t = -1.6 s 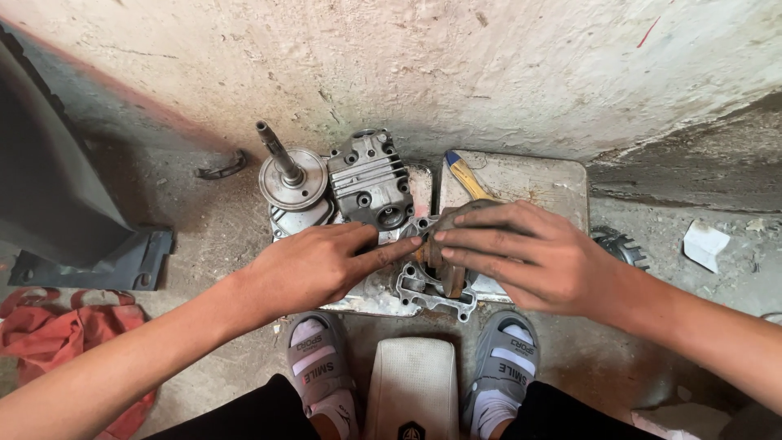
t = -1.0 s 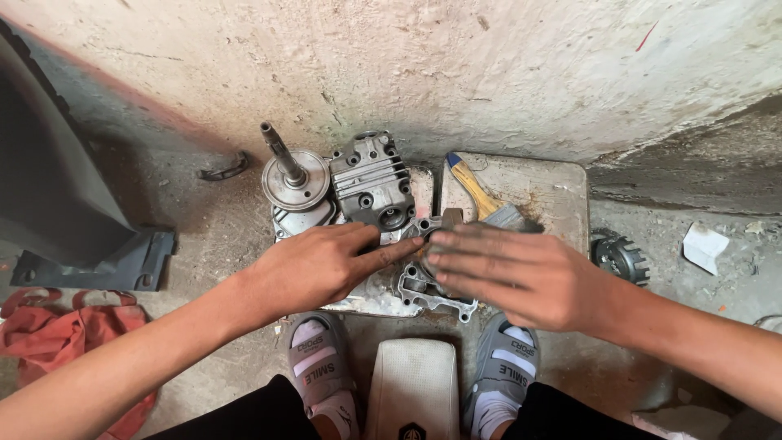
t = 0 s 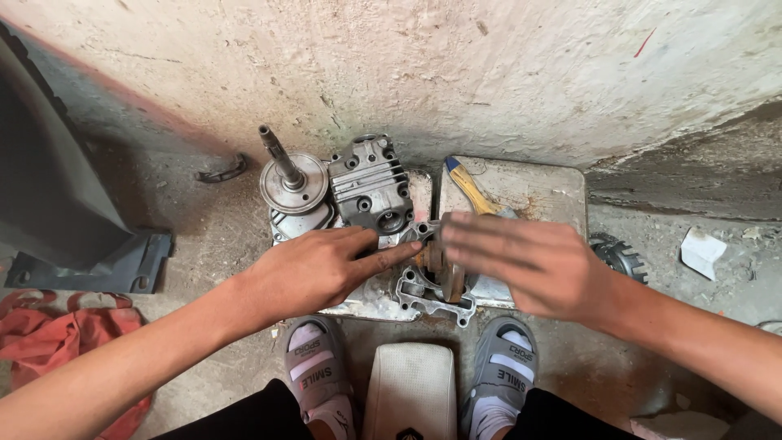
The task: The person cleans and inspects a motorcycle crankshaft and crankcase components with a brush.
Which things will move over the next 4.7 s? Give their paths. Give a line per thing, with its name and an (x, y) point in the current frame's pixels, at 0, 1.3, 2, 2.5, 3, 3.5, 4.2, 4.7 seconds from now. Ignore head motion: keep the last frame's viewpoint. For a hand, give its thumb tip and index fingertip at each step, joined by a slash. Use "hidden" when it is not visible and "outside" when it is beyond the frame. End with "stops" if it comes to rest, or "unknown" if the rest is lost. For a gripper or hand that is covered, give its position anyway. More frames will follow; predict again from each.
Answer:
left hand: (357, 277)/(417, 242) (358, 275)/(418, 242) (358, 277)/(418, 242) (360, 278)/(416, 242) (358, 277)/(414, 241) (360, 276)/(415, 241) (377, 277)/(414, 242) (376, 279)/(415, 243)
right hand: (502, 251)/(449, 242) (495, 243)/(440, 232) (508, 244)/(442, 220) (500, 277)/(443, 225) (504, 288)/(444, 226) (504, 277)/(435, 211) (508, 283)/(452, 210) (495, 303)/(436, 238)

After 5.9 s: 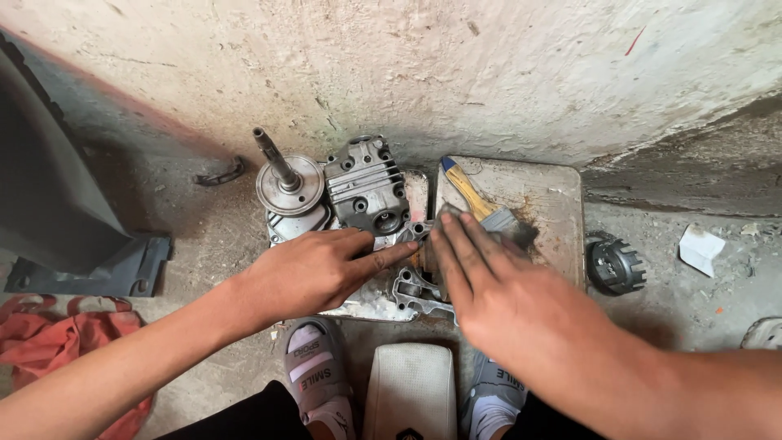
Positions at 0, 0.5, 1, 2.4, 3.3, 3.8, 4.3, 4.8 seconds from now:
small grey-brown piece of sandpaper: (445, 237) (451, 230) (449, 235) (441, 245) (444, 265) (450, 222) (450, 240) (447, 226)
right hand: (487, 294)/(438, 226) (503, 282)/(445, 222) (507, 294)/(452, 229) (511, 284)/(455, 243) (527, 312)/(453, 247) (511, 267)/(452, 201) (505, 283)/(460, 220) (501, 275)/(455, 210)

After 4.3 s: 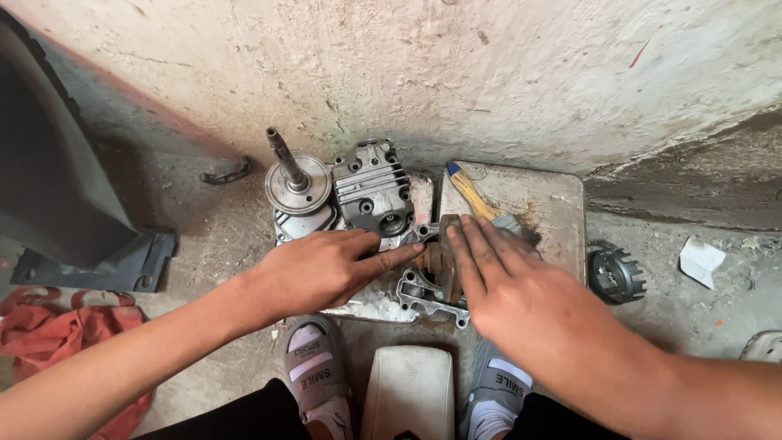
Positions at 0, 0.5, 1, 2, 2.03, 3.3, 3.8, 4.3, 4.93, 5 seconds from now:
small grey-brown piece of sandpaper: (455, 242) (453, 229) (452, 235) (452, 240) (455, 233) (448, 243) (457, 224) (454, 245) (453, 222) (454, 226)
right hand: (508, 285)/(465, 223) (504, 277)/(460, 213) (495, 278)/(454, 213) (502, 279)/(455, 212) (504, 277)/(458, 211) (496, 292)/(449, 228) (497, 268)/(452, 202) (494, 289)/(455, 221) (506, 256)/(453, 192) (516, 271)/(466, 210)

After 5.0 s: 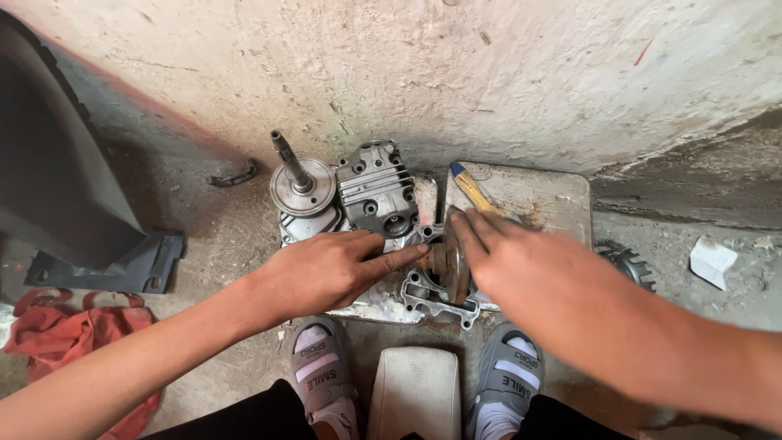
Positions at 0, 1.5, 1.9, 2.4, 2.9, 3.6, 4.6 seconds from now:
small grey-brown piece of sandpaper: (457, 227) (460, 248) (457, 245) (457, 245) (450, 254) (448, 238) (445, 214)
right hand: (520, 272)/(469, 211) (508, 293)/(467, 231) (505, 302)/(465, 235) (499, 295)/(465, 230) (487, 306)/(465, 241) (489, 282)/(453, 216) (501, 238)/(433, 211)

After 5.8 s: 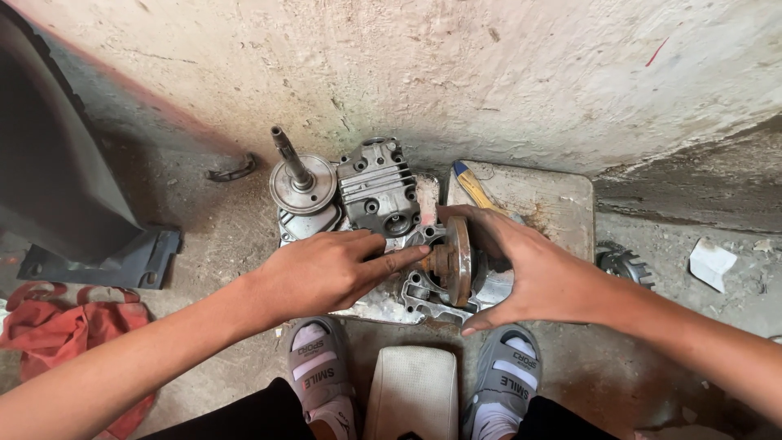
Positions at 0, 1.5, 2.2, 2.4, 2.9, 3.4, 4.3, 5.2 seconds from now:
small grey-brown piece of sandpaper: (467, 218) (454, 246) (455, 275) (461, 242) (454, 273) (454, 246) (463, 237) (458, 268)
left hand: (382, 282)/(424, 247) (364, 279)/(429, 253) (364, 278)/(429, 250) (371, 276)/(424, 231) (364, 273)/(431, 240) stops
right hand: (470, 334)/(449, 209) (473, 323)/(462, 241) (484, 326)/(457, 283) (476, 299)/(453, 263) (471, 330)/(445, 300) (478, 271)/(463, 252) (467, 270)/(447, 233) (466, 295)/(436, 261)

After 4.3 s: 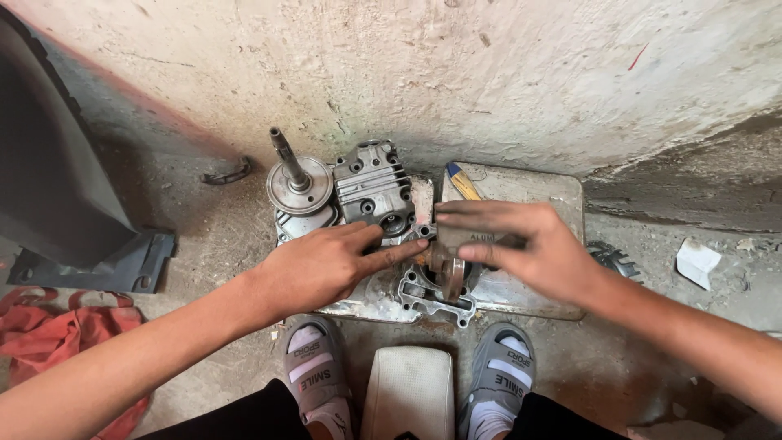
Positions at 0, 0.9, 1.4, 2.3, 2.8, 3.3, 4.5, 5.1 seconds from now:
small grey-brown piece of sandpaper: (457, 235) (452, 264) (457, 231) (458, 239) (447, 281) (452, 274) (455, 260) (460, 257)
right hand: (461, 266)/(442, 231) (460, 290)/(430, 257) (460, 253)/(443, 222) (465, 265)/(446, 239) (462, 304)/(437, 280) (466, 300)/(439, 266) (450, 288)/(432, 252) (462, 258)/(444, 216)

